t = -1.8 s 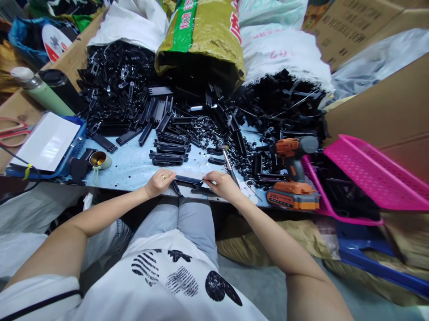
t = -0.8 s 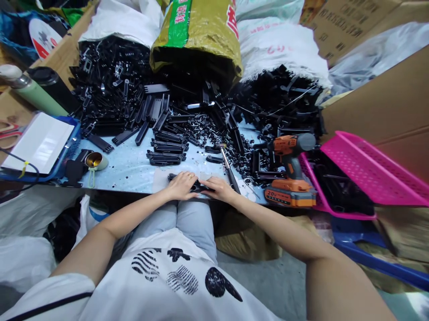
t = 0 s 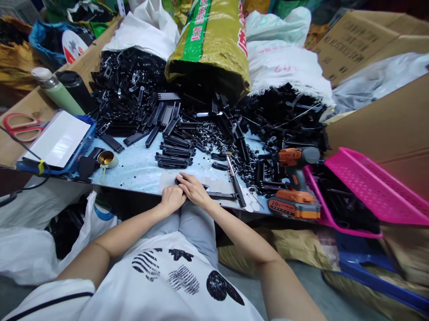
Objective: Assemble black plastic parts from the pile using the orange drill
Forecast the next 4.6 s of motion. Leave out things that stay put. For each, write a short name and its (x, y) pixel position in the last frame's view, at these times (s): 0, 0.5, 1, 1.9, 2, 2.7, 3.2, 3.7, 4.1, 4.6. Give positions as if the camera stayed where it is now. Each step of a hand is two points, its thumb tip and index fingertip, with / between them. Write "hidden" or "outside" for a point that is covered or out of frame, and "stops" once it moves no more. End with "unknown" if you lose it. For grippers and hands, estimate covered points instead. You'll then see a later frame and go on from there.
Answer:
black hinged plastic assembly: (191, 189) (204, 194) (196, 227) (187, 186) (187, 186) (195, 228) (190, 190) (170, 171) stops
narrow black plastic arm: (220, 167) (220, 167) (220, 167) (220, 167) (220, 167) (220, 167) (220, 167) (220, 165) (195, 179) (175, 192)
black plastic channel piece: hidden hidden hidden hidden hidden hidden hidden (240, 125) (247, 132) (206, 178)
left hand: (183, 192)/(179, 191) (200, 198)/(194, 189) (177, 213)/(183, 222) (180, 177)/(169, 181) (181, 177)/(170, 182) (176, 214)/(174, 212) (185, 199)/(186, 182) (223, 168)/(224, 168) (197, 178)/(194, 179) (176, 192)/(175, 191)
right hand: (183, 187)/(177, 179) (210, 201)/(222, 200) (219, 216)/(211, 223) (182, 194)/(189, 180) (183, 192)/(188, 182) (215, 226)/(211, 219) (198, 180)/(197, 175) (239, 126)/(245, 126) (250, 132)/(242, 137) (206, 183)/(210, 177)

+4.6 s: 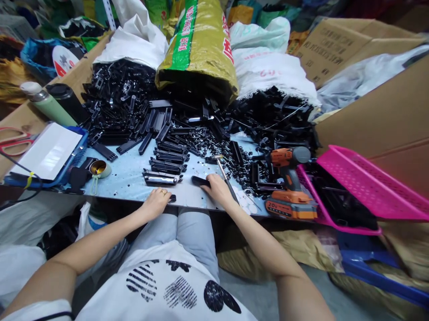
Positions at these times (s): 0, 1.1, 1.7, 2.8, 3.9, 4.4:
narrow black plastic arm: (169, 198) (171, 182) (182, 182) (176, 183) hidden hidden
black plastic channel piece: (200, 182) (196, 187) (197, 190) (187, 191) (185, 193) (181, 190)
left hand: (170, 198)/(170, 198) (169, 184)/(173, 181) (183, 184)/(184, 175) (175, 187)/(173, 174) (179, 193)/(186, 190) (176, 192)/(183, 187)
right hand: (200, 187)/(204, 181) (194, 190)/(195, 180) (190, 186)/(187, 172) (190, 177)/(188, 165) (271, 173)/(272, 175) (257, 172)/(263, 170)

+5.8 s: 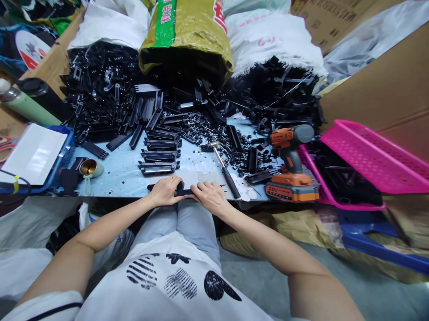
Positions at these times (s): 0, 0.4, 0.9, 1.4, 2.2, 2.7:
black plastic strip: (194, 192) (201, 192) (206, 194) stops
left hand: (186, 196)/(182, 184) (198, 185)/(197, 172) (203, 138)/(200, 136) (158, 173)/(155, 181) (163, 180)/(159, 178) (158, 179)/(159, 180)
right hand: (190, 194)/(195, 189) (195, 195)/(199, 190) (229, 152)/(227, 152) (229, 147)/(230, 142) (198, 136)/(199, 132) (190, 184)/(193, 183)

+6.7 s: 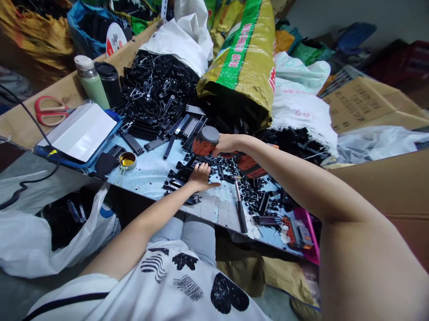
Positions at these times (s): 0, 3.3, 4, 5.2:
orange cordless drill: (229, 150) (262, 169) hidden hidden
left hand: (220, 183)/(210, 167) (192, 202)/(193, 186) stops
right hand: (212, 156)/(215, 154) (244, 168)/(243, 167) unknown

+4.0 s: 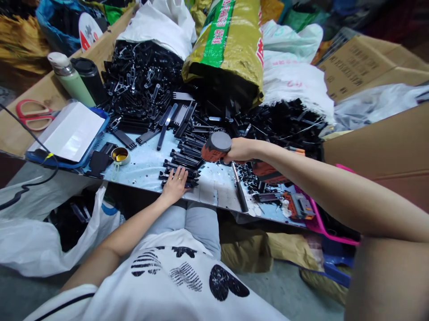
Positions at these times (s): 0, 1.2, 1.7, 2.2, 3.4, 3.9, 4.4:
orange cordless drill: hidden hidden (326, 216) (318, 200) (306, 212) stops
bunch of black plastic assemblies: (186, 160) (186, 160) (186, 160) (186, 160) (177, 172) (175, 166) (180, 173)
left hand: (190, 187)/(188, 171) (188, 188)/(188, 172) (189, 188)/(189, 172) (174, 184)/(171, 178) (181, 179)/(180, 181) (165, 161)/(162, 162) (175, 170)/(173, 169)

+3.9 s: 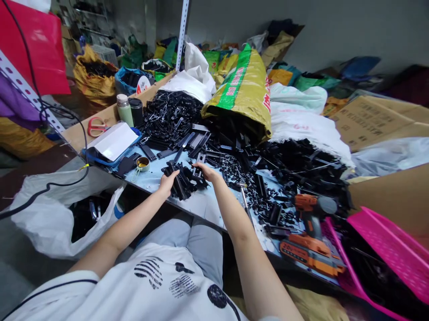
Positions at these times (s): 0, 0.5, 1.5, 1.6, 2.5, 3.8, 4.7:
bunch of black plastic assemblies: (185, 179) (189, 185) (84, 208) (87, 208) hidden hidden hidden
flat black pronged plastic piece: hidden hidden hidden hidden (185, 158) (211, 209) (222, 208)
small black plastic arm: hidden hidden hidden hidden hidden (195, 191) (211, 199)
left hand: (178, 171)/(175, 173) (185, 178)/(183, 179) (95, 215)/(88, 218) (97, 212)/(91, 215) unknown

